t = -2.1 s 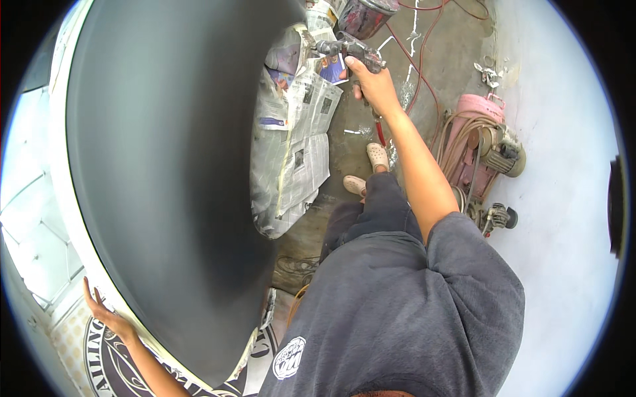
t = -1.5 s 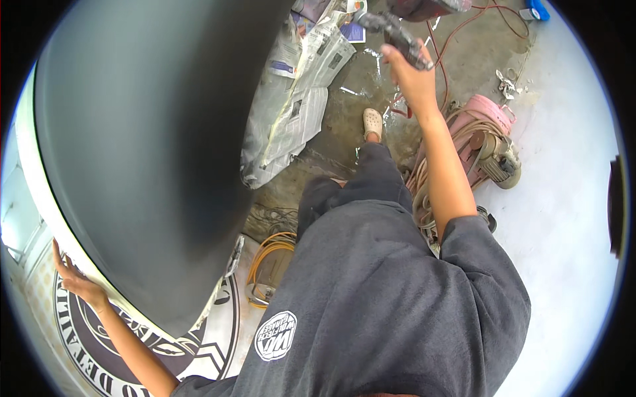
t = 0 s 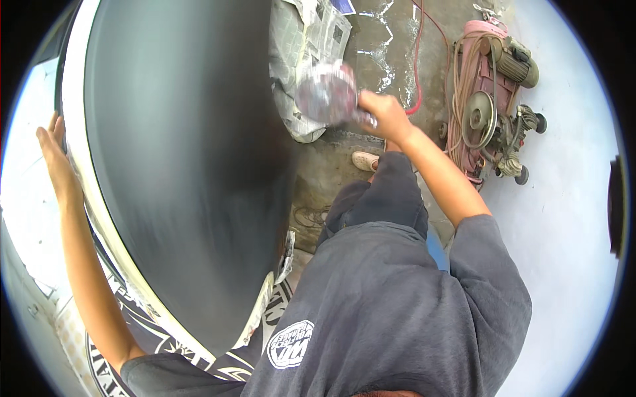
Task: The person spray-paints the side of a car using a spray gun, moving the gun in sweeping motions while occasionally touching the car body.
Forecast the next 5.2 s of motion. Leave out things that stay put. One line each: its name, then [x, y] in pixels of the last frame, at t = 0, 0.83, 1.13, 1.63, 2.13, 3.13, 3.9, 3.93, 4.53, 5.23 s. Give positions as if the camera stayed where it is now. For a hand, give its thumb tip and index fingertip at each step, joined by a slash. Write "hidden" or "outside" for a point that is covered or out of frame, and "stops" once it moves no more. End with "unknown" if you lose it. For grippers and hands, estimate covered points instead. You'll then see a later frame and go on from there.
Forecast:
paint spray gun with cup: [336, 103] [349, 173] [348, 168] [368, 126] [348, 123] [337, 75] [322, 116] [319, 103] outside outside
red air hose: [417, 60] [407, 75] [418, 71] [413, 62] [418, 55] [431, 44] [449, 42] [447, 39] outside outside
right hand: [355, 117]/[354, 104] [374, 173]/[365, 163] [373, 176]/[366, 161] [371, 161]/[376, 141] [363, 163]/[373, 143] [350, 114]/[363, 103] [345, 162]/[350, 138] [342, 148]/[348, 126] [346, 3]/[366, 10] [326, 15]/[336, 10]

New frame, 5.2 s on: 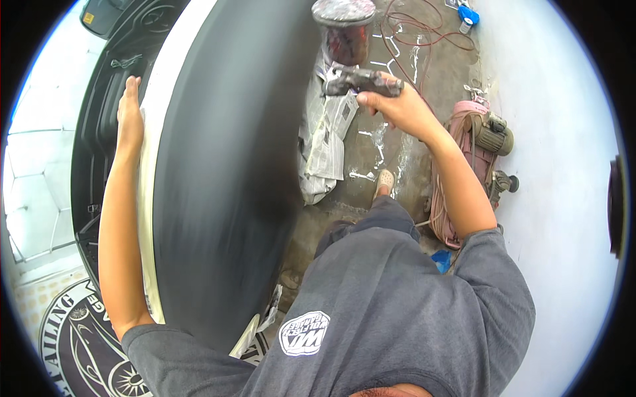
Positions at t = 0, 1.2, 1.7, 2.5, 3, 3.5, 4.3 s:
paint spray gun with cup: [353, 71] outside [388, 7] [384, 20] [382, 47] [367, 104] [366, 52]
red air hose: [422, 45] [434, 18] [436, 32] [422, 58] [430, 60] [439, 88] [421, 70]
left hand: [126, 80]/[135, 78] [110, 108]/[122, 101] [106, 111]/[118, 107] [105, 115]/[116, 112] [106, 108]/[120, 101] [97, 107]/[110, 102] [73, 130]/[87, 124]
right hand: [359, 97]/[364, 95] [376, 3]/[377, 11] [379, 12]/[381, 21] [376, 25]/[376, 31] [379, 60]/[382, 64] [361, 121]/[363, 116] [357, 62]/[356, 63]

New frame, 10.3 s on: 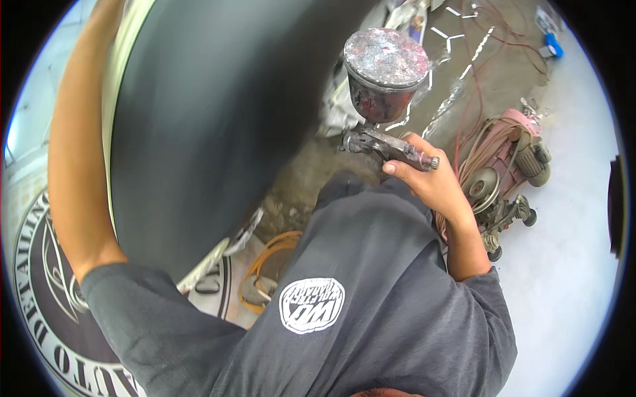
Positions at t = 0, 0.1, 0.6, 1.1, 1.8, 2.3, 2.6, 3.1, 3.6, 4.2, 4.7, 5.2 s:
paint spray gun with cup: [380, 129] [404, 98] [509, 18] hidden hidden hidden hidden hidden hidden hidden hidden hidden
red air hose: [475, 69] [489, 61] [550, 32] [567, 69] [528, 2] hidden hidden hidden hidden hidden hidden hidden
right hand: [386, 166]/[399, 163] [405, 130]/[418, 132] [497, 22]/[493, 28] unknown

